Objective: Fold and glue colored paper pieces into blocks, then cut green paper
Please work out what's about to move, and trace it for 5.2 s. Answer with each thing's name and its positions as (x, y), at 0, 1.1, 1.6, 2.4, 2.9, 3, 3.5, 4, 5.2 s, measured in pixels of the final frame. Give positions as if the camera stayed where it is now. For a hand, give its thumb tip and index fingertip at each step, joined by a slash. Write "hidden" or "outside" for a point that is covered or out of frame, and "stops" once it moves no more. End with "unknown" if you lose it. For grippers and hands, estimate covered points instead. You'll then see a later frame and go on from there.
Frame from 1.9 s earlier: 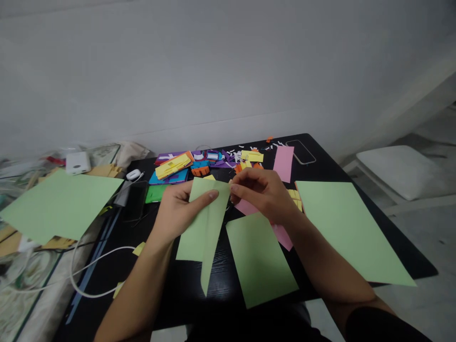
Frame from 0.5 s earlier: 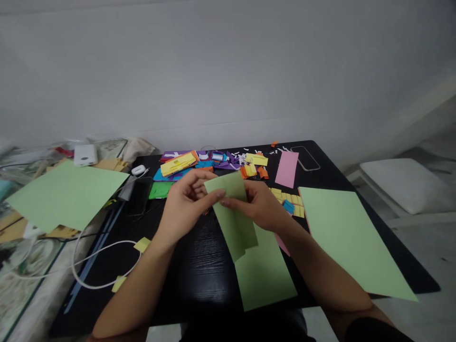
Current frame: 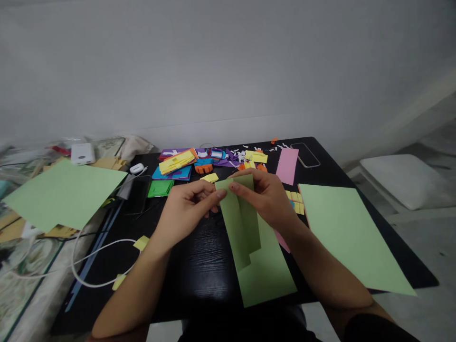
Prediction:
folded light green paper strip: (240, 217) (249, 223) (251, 226) (252, 226) (247, 218) (245, 217) (245, 220) (227, 226) (219, 245)
left hand: (225, 192)/(220, 202) (222, 197)/(223, 188) (222, 201)/(224, 197) (221, 199)/(224, 191) (219, 194)/(216, 200) (218, 193)/(216, 199) (217, 196)/(215, 201) (194, 208)/(191, 217) (213, 264)/(220, 257)
right hand: (227, 185)/(229, 181) (227, 195)/(229, 184) (224, 196)/(227, 188) (224, 198)/(227, 189) (228, 194)/(230, 182) (228, 192)/(231, 177) (224, 200)/(228, 181) (227, 235)/(226, 219) (231, 261)/(224, 262)

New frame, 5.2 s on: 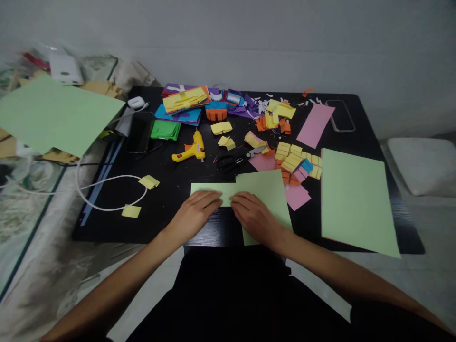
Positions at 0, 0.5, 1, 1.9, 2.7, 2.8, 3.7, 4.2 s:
left hand: (217, 208)/(225, 204) (217, 208)/(225, 206) (220, 209)/(226, 207) (219, 211)/(227, 206) (218, 211)/(226, 207) (210, 210)/(220, 205) (195, 210)/(203, 204) (194, 212)/(203, 207)
right hand: (235, 208)/(227, 209) (241, 209)/(229, 207) (243, 213)/(231, 210) (239, 211)/(238, 196) (238, 214)/(233, 202) (237, 214)/(233, 202) (210, 211)/(205, 209) (212, 214)/(204, 209)

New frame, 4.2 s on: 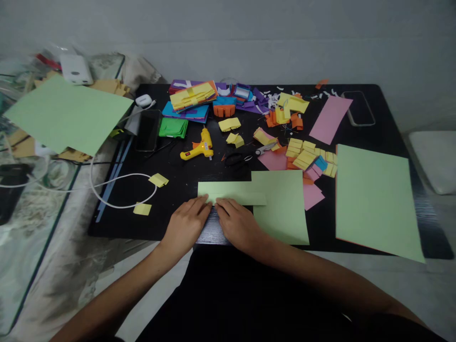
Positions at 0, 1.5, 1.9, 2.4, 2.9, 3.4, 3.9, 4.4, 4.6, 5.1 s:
left hand: (203, 210)/(212, 205) (224, 205)/(223, 194) (224, 208)/(236, 201) (226, 212)/(240, 203) (227, 213)/(239, 205) (227, 215)/(241, 204) (223, 216)/(235, 203) (213, 216)/(215, 202) (209, 216)/(210, 202) (206, 216)/(210, 202)
right hand: (220, 213)/(212, 207) (266, 207)/(259, 198) (268, 208)/(256, 202) (264, 211)/(253, 202) (260, 212)/(252, 194) (256, 213)/(249, 191) (231, 224)/(235, 195) (232, 222)/(236, 194) (234, 222)/(240, 193) (211, 225)/(210, 201)

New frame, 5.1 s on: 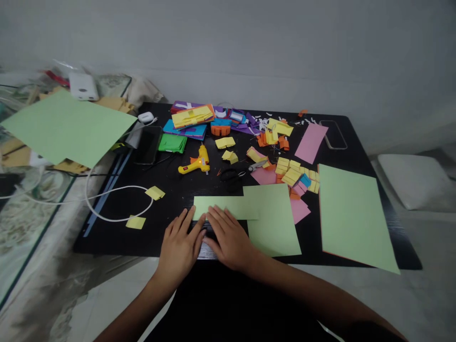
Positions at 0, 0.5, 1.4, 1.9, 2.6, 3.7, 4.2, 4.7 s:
folded light green paper strip: (226, 208) (226, 209) (225, 206) (242, 222) (238, 234) (238, 233) (243, 234) (249, 232)
left hand: (201, 231)/(205, 216) (202, 230)/(204, 216) (235, 226)/(238, 215) (247, 206)/(240, 202) (243, 213)/(245, 214) (251, 216)/(251, 200) (249, 215)/(253, 194) (248, 203)/(254, 194)
right hand: (205, 239)/(205, 215) (232, 234)/(228, 213) (256, 219)/(247, 219) (259, 199)/(257, 195) (264, 230)/(257, 195) (262, 204)/(262, 196) (261, 196)/(260, 190) (261, 192)/(261, 186)

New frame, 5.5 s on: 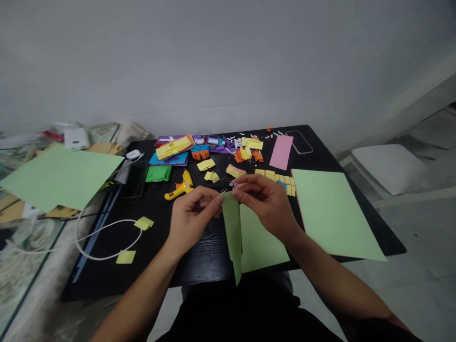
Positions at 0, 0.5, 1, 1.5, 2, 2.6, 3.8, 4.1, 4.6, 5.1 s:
folded light green paper strip: (233, 235) (236, 233) (239, 233) (211, 251) (212, 258) (209, 256) (211, 262) (211, 260) (212, 255) (215, 257)
left hand: (222, 197)/(221, 202) (220, 194)/(217, 202) (215, 197)/(213, 203) (212, 244)/(213, 243) (225, 246)/(218, 251) (225, 223)/(223, 231) (231, 231)/(226, 239) (231, 229)/(226, 237) (224, 220)/(222, 231) (229, 225)/(226, 233)
right hand: (231, 192)/(233, 184) (227, 196)/(228, 203) (218, 215)/(222, 218) (229, 247)/(230, 249) (227, 225)/(230, 223) (228, 229)/(229, 221) (232, 236)/(233, 229) (229, 233)/(232, 235) (230, 228)/(233, 233) (237, 223)/(240, 229)

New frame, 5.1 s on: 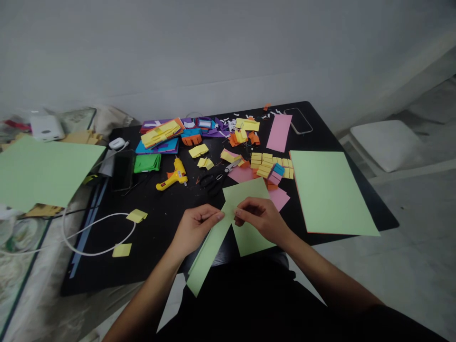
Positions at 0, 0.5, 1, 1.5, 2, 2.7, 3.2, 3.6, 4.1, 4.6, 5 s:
folded light green paper strip: (212, 246) (223, 227) (215, 219) stops
left hand: (225, 214)/(223, 221) (222, 223)/(220, 231) (202, 215)/(203, 215) (210, 227)/(217, 220) (213, 230)/(219, 225) (210, 238)/(220, 225) (211, 238)/(221, 224) (213, 237)/(222, 225) (223, 233)/(216, 214) (199, 235)/(190, 219) (198, 234)/(191, 219)
right hand: (233, 211)/(237, 217) (239, 197)/(243, 201) (235, 215)/(229, 215) (229, 224)/(219, 222) (231, 225)/(221, 222) (230, 224)/(220, 213) (246, 219)/(242, 207) (247, 214)/(247, 200) (230, 227)/(225, 218) (228, 228)/(218, 214) (238, 223)/(231, 208)

